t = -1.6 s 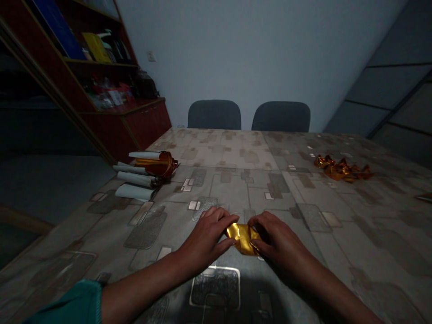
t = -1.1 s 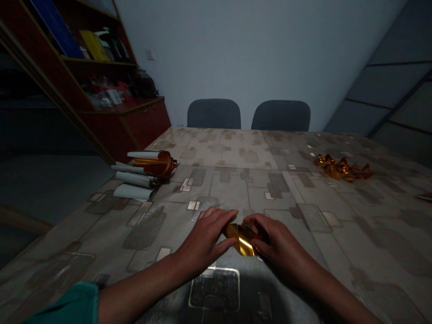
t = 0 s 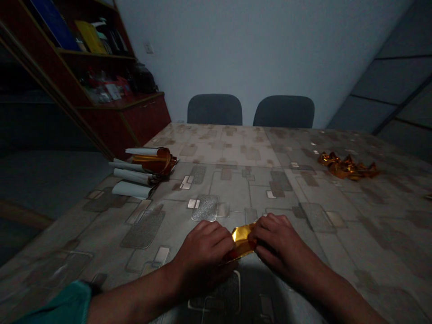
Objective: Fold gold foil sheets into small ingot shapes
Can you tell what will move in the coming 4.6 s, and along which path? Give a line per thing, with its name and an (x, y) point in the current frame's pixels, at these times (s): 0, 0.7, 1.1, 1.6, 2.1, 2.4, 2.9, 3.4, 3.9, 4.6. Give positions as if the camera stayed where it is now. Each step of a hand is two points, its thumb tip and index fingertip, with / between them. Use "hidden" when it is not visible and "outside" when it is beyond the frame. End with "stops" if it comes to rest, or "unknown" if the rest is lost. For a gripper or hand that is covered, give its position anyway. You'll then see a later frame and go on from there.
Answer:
left hand: (231, 251)/(229, 253) (228, 240)/(226, 245) (228, 240)/(225, 244) (227, 239)/(225, 244) (231, 246)/(227, 246) (227, 241)/(230, 244) (233, 239)/(230, 224) (232, 242)/(232, 247) (228, 245)/(226, 248) (226, 241)/(224, 243)
right hand: (255, 243)/(252, 248) (252, 235)/(252, 238) (256, 235)/(253, 238) (255, 233)/(254, 237) (258, 234)/(255, 238) (255, 232)/(254, 236) (261, 231)/(257, 235) (259, 236)/(246, 215) (251, 243)/(251, 250) (251, 240)/(257, 255)

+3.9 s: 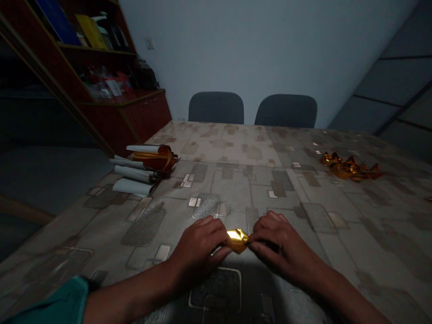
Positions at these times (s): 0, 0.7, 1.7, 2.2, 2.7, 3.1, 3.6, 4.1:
left hand: (229, 244)/(227, 247) (227, 240)/(225, 242) (226, 240)/(235, 217) (222, 235)/(224, 248) (228, 242)/(229, 247) (226, 243)/(228, 248) (228, 243)/(233, 245) (225, 240)/(227, 242)
right hand: (252, 243)/(252, 250) (252, 239)/(258, 254) (251, 236)/(245, 228) (252, 244)/(254, 253) (252, 242)/(250, 252) (250, 244)/(250, 251) (249, 244)/(245, 247) (253, 237)/(248, 239)

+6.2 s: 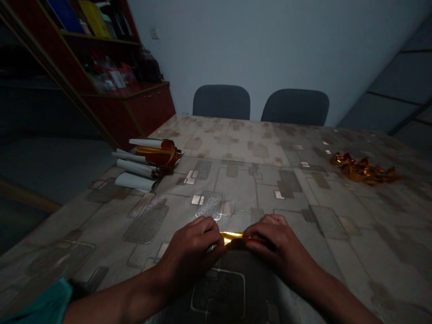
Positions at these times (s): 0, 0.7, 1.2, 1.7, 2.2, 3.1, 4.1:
left hand: (222, 243)/(219, 251) (223, 243)/(223, 243) (219, 239)/(233, 239) (222, 239)/(236, 237) (223, 242)/(239, 236) (227, 231)/(235, 228) (230, 242)/(239, 234)
right hand: (245, 242)/(246, 244) (245, 237)/(246, 240) (246, 232)/(245, 236) (243, 229)/(246, 234) (246, 231)/(248, 234) (248, 237)/(249, 238) (245, 235)/(243, 232)

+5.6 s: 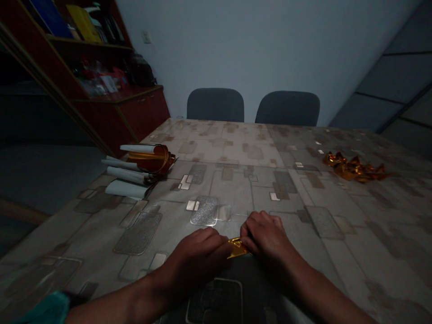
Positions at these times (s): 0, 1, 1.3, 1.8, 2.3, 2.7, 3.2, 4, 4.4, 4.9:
folded gold foil sheet: (236, 248) (236, 246) (235, 246) (236, 246) (234, 249) (240, 230) (236, 242) (238, 228) (234, 230) (233, 233)
left hand: (228, 252)/(227, 257) (232, 257)/(236, 256) (225, 265)/(239, 259) (227, 252)/(225, 253) (226, 252)/(227, 251) (223, 222)/(234, 218) (237, 237)/(232, 235) (226, 229)/(221, 231) (233, 237)/(227, 220) (231, 237)/(227, 226)
right hand: (244, 232)/(245, 239) (244, 234)/(244, 241) (240, 241)/(245, 239) (254, 243)/(252, 243) (244, 243)/(237, 245) (243, 234)/(251, 234) (240, 240)/(243, 244) (246, 229)/(248, 230) (242, 232)/(242, 231) (242, 234)/(243, 237)

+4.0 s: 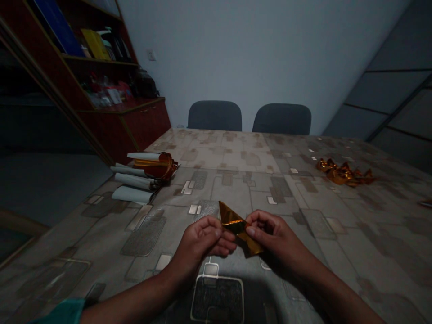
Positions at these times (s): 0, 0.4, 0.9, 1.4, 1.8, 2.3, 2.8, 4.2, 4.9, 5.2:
folded gold foil sheet: (238, 229) (234, 231) (234, 233) (234, 239) (231, 243) (227, 237) stops
left hand: (227, 229)/(222, 232) (233, 236)/(228, 222) (232, 237)/(227, 227) (231, 230)/(227, 228) (233, 235)/(229, 232) (236, 237)/(229, 232) (229, 230)/(220, 223) (225, 223)/(216, 221) (223, 222)/(216, 219) (224, 222)/(218, 216)
right hand: (245, 229)/(247, 231) (242, 231)/(241, 231) (241, 233)/(243, 236) (250, 233)/(242, 234) (242, 260)/(231, 263) (236, 250)/(238, 253) (241, 249)/(242, 249) (238, 250)/(235, 258) (243, 252)/(239, 258) (242, 259)/(232, 261)

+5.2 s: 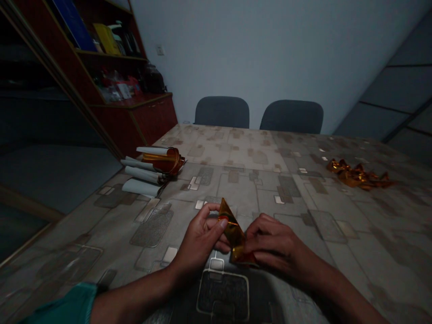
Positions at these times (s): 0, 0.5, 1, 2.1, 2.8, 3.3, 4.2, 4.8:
folded gold foil sheet: (236, 235) (234, 234) (234, 232) (234, 232) (233, 236) (235, 238) (241, 227) (247, 222)
left hand: (231, 219)/(224, 213) (233, 219)/(226, 215) (235, 221)/(227, 216) (233, 220)/(222, 216) (232, 220)/(221, 217) (230, 218)/(218, 215) (231, 217)/(226, 212) (236, 228)/(224, 227)
right hand: (249, 257)/(239, 258) (242, 264)/(235, 267) (240, 248)/(244, 252) (244, 249)/(246, 250) (243, 250)/(242, 254) (244, 251)/(240, 251) (253, 232)/(253, 232) (254, 224)/(258, 225)

